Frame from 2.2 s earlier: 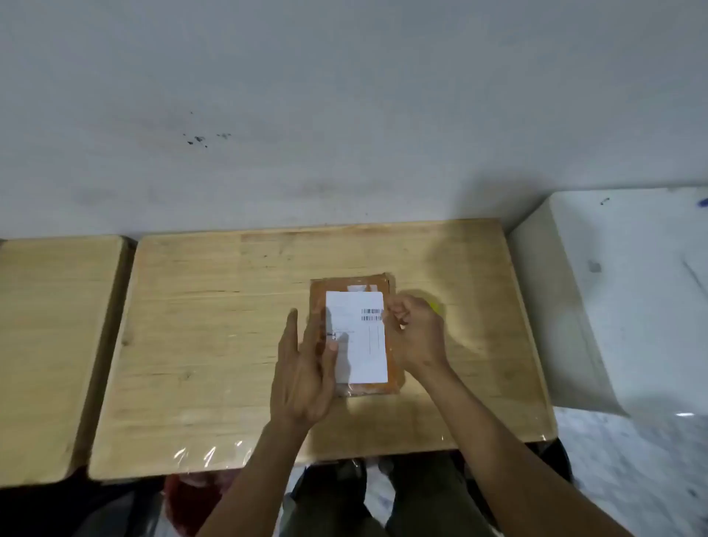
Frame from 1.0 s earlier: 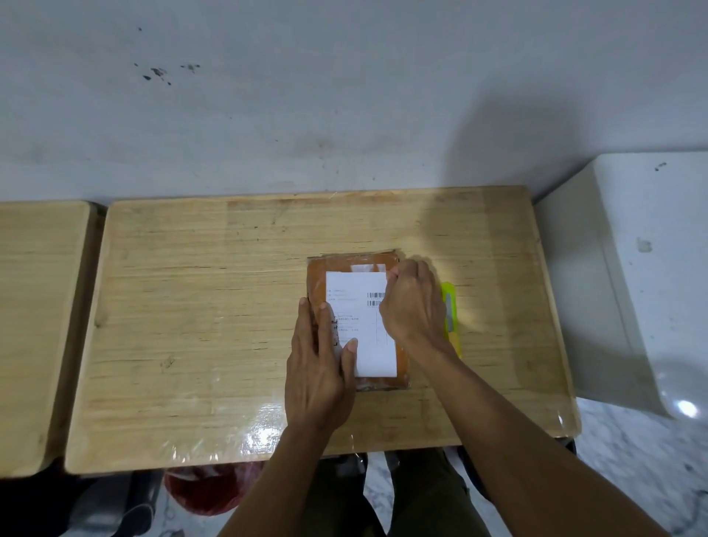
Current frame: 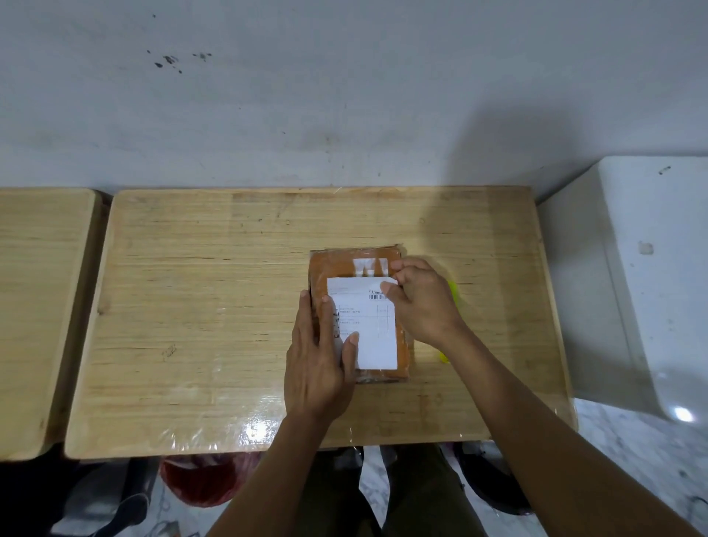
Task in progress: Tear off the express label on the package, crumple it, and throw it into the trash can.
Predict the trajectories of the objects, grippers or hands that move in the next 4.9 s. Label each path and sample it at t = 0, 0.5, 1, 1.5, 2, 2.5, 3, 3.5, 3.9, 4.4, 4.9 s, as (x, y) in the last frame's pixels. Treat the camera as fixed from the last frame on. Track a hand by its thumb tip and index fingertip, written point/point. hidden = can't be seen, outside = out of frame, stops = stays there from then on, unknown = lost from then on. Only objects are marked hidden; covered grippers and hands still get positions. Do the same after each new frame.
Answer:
white paper shipping label: (364, 322) (368, 320) (368, 325) (366, 321) (366, 324) (365, 327) (350, 329) (378, 301) (400, 328) (409, 339) (332, 271)
brown taped cardboard box: (358, 314) (361, 315) (362, 315) (361, 317) (361, 317) (363, 318) (362, 318) (365, 330) stops
left hand: (352, 335)/(323, 295) (357, 337)/(323, 294) (355, 338)/(319, 295) (355, 339)/(320, 297) (355, 340)/(320, 296) (355, 338)/(320, 295) (366, 344)/(315, 296) (348, 323)/(310, 272) (368, 288)/(371, 277) (381, 286)/(385, 289) (262, 224)/(270, 232)
right hand: (389, 285)/(398, 300) (382, 291)/(381, 282) (386, 307)/(384, 314) (387, 280)/(394, 280) (374, 311)/(380, 287) (381, 308)/(400, 324) (357, 320)/(356, 329) (411, 290)/(419, 310) (413, 289)/(416, 295) (412, 277)/(411, 284) (542, 230)/(532, 247)

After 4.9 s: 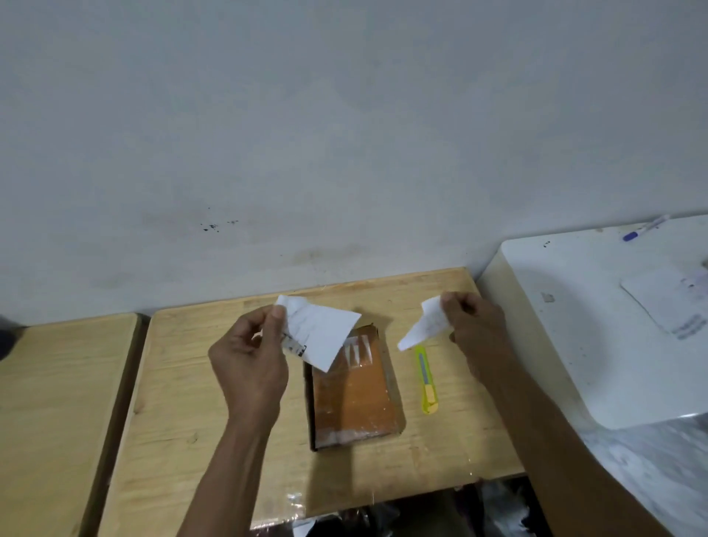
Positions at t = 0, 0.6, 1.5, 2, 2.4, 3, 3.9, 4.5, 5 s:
white paper shipping label: (316, 330) (346, 320) (344, 330) (346, 330) (353, 331) (347, 332) (590, 521) (545, 528) (544, 528)
left hand: (274, 310)/(280, 313) (324, 319)/(325, 320) (331, 329)/(331, 305) (335, 328)/(336, 309) (344, 319)/(342, 329) (343, 319)/(341, 316) outside (596, 528)/(584, 509) outside/(638, 523)
right hand: (446, 292)/(441, 303) (372, 291)/(370, 294) (351, 312)/(341, 294) (352, 316)/(350, 320) (353, 312)/(355, 317) (451, 308)/(443, 318) outside outside outside

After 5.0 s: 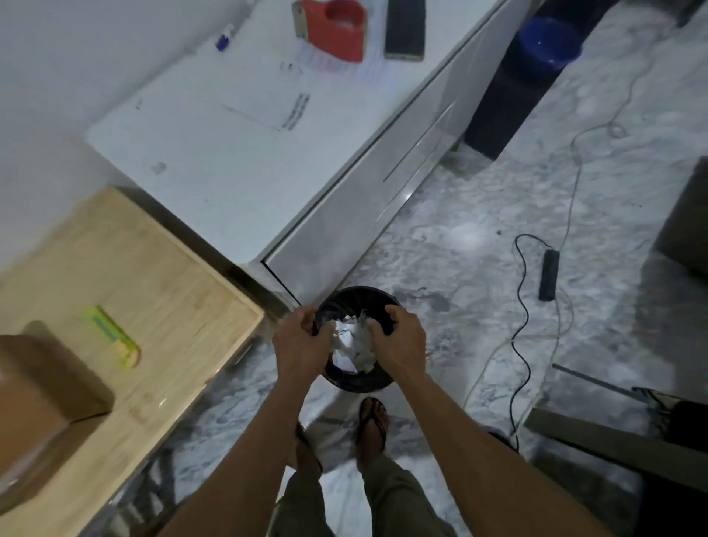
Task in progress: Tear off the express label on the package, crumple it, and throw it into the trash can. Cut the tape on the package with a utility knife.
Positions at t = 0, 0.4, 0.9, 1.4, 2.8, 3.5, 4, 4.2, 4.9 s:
yellow-green utility knife: (113, 335) (113, 335) (113, 335) (113, 335) (34, 321) outside outside outside outside
left hand: (331, 320)/(320, 312) (268, 342)/(256, 333) (41, 531)/(25, 515) outside outside (4, 399)/outside (14, 395)/outside (10, 395)/outside (4, 395)/outside
right hand: (370, 318)/(387, 308) (339, 319)/(339, 301) (148, 416)/(151, 391) outside (28, 331)/(27, 317) outside outside outside outside

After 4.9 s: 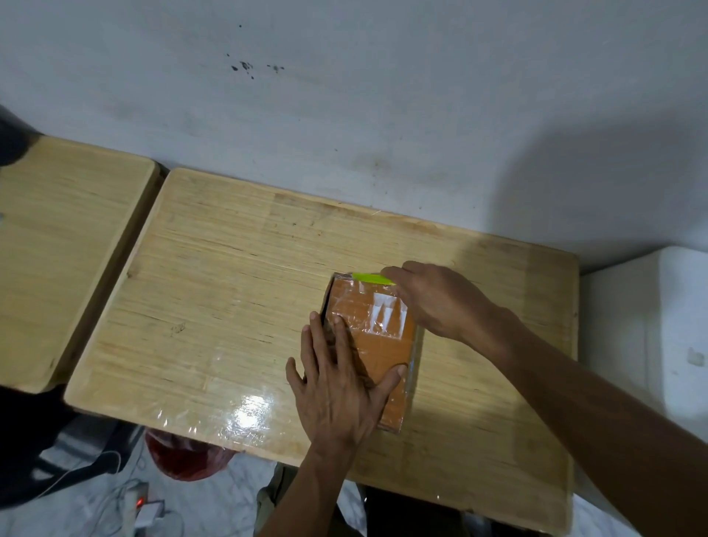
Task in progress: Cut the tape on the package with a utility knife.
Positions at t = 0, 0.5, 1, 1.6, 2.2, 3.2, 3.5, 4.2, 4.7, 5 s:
brown taped cardboard box: (370, 349) (369, 350) (369, 349) (367, 350) (366, 350) (365, 347) (366, 350) (349, 363) (353, 351) (359, 353)
yellow-green utility knife: (374, 279) (382, 281) (419, 289) (437, 293) (410, 283) (476, 355) (425, 412) (417, 327) (430, 307) (459, 381)
left hand: (401, 365)/(336, 321) (407, 371)/(333, 320) (406, 370)/(332, 320) (405, 370)/(334, 321) (405, 371)/(333, 320) (404, 361)/(339, 304) (393, 318)/(380, 263) (324, 381)/(295, 336) (351, 382)/(307, 328) (381, 359)/(350, 294)
right hand: (396, 287)/(382, 270) (404, 300)/(386, 272) (442, 300)/(426, 285) (459, 303)/(446, 289) (426, 291)/(415, 277) (472, 363)/(462, 369) (422, 420)/(412, 419) (420, 338)/(415, 339) (432, 320)/(430, 320) (453, 393)/(455, 384)

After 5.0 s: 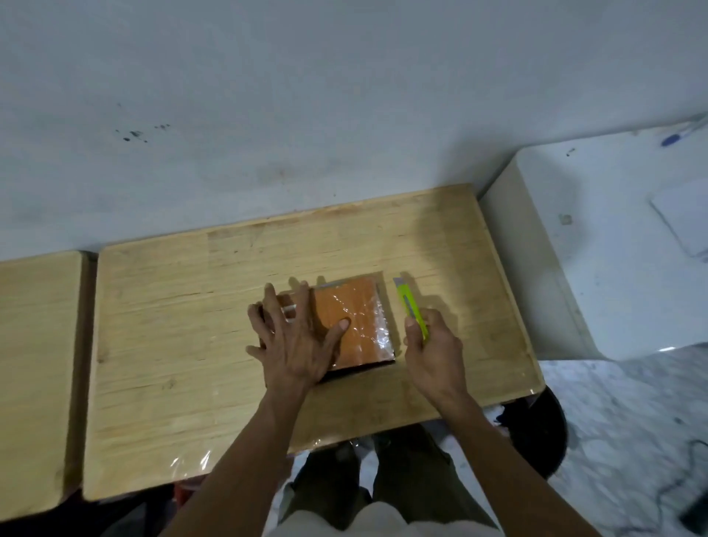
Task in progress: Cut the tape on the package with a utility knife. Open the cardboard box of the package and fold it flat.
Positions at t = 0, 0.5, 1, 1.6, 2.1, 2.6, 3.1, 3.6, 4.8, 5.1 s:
brown taped cardboard box: (333, 327) (330, 328) (328, 327) (327, 327) (330, 329) (331, 331) (336, 331) (336, 328) (327, 340) (329, 333)
yellow-green utility knife: (413, 308) (388, 301) (385, 299) (388, 331) (397, 363) (420, 350) (434, 295) (433, 285) (432, 297) (432, 297)
left hand: (349, 320)/(305, 283) (344, 316)/(305, 285) (344, 314)/(304, 283) (342, 314)/(302, 282) (343, 315)/(303, 280) (344, 320)/(306, 281) (346, 320)/(304, 284) (345, 319)/(303, 284) (301, 352)/(282, 325) (283, 295)/(257, 277)
right hand: (411, 317)/(412, 313) (393, 315)/(391, 300) (384, 326)/(394, 297) (391, 354)/(396, 330) (398, 393)/(402, 368) (419, 362)/(415, 361) (441, 299)/(430, 309) (442, 296)/(441, 300) (390, 325)/(388, 318) (389, 271)/(377, 272)

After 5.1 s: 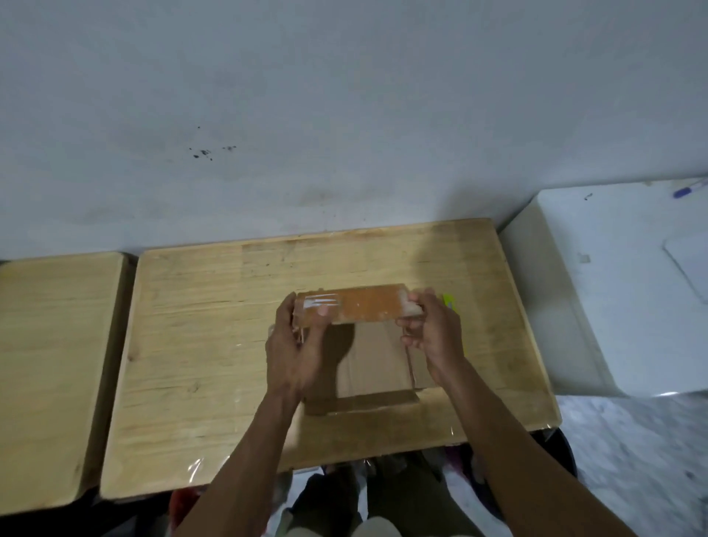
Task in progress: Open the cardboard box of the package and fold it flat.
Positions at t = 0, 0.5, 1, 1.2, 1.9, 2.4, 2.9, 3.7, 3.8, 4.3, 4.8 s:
brown taped cardboard box: (360, 349) (355, 319) (353, 333) (351, 338) (350, 340) (351, 341) (351, 335) (350, 330) stops
left hand: (323, 308)/(296, 289) (344, 282)/(314, 264) (353, 365)/(330, 321) (349, 382)/(328, 339) (343, 395)/(322, 355) (340, 443)/(311, 383) (336, 383)/(287, 359) (330, 385)/(266, 356) (331, 387)/(267, 356) (341, 390)/(293, 342) (312, 362)/(301, 337)
right hand: (419, 294)/(407, 295) (396, 249)/(385, 258) (371, 355)/(381, 321) (372, 370)/(381, 336) (374, 389)/(384, 351) (389, 431)/(388, 377) (376, 370)/(398, 335) (382, 371)/(419, 338) (382, 373)/(425, 339) (377, 368)/(417, 332) (393, 345)/(400, 323)

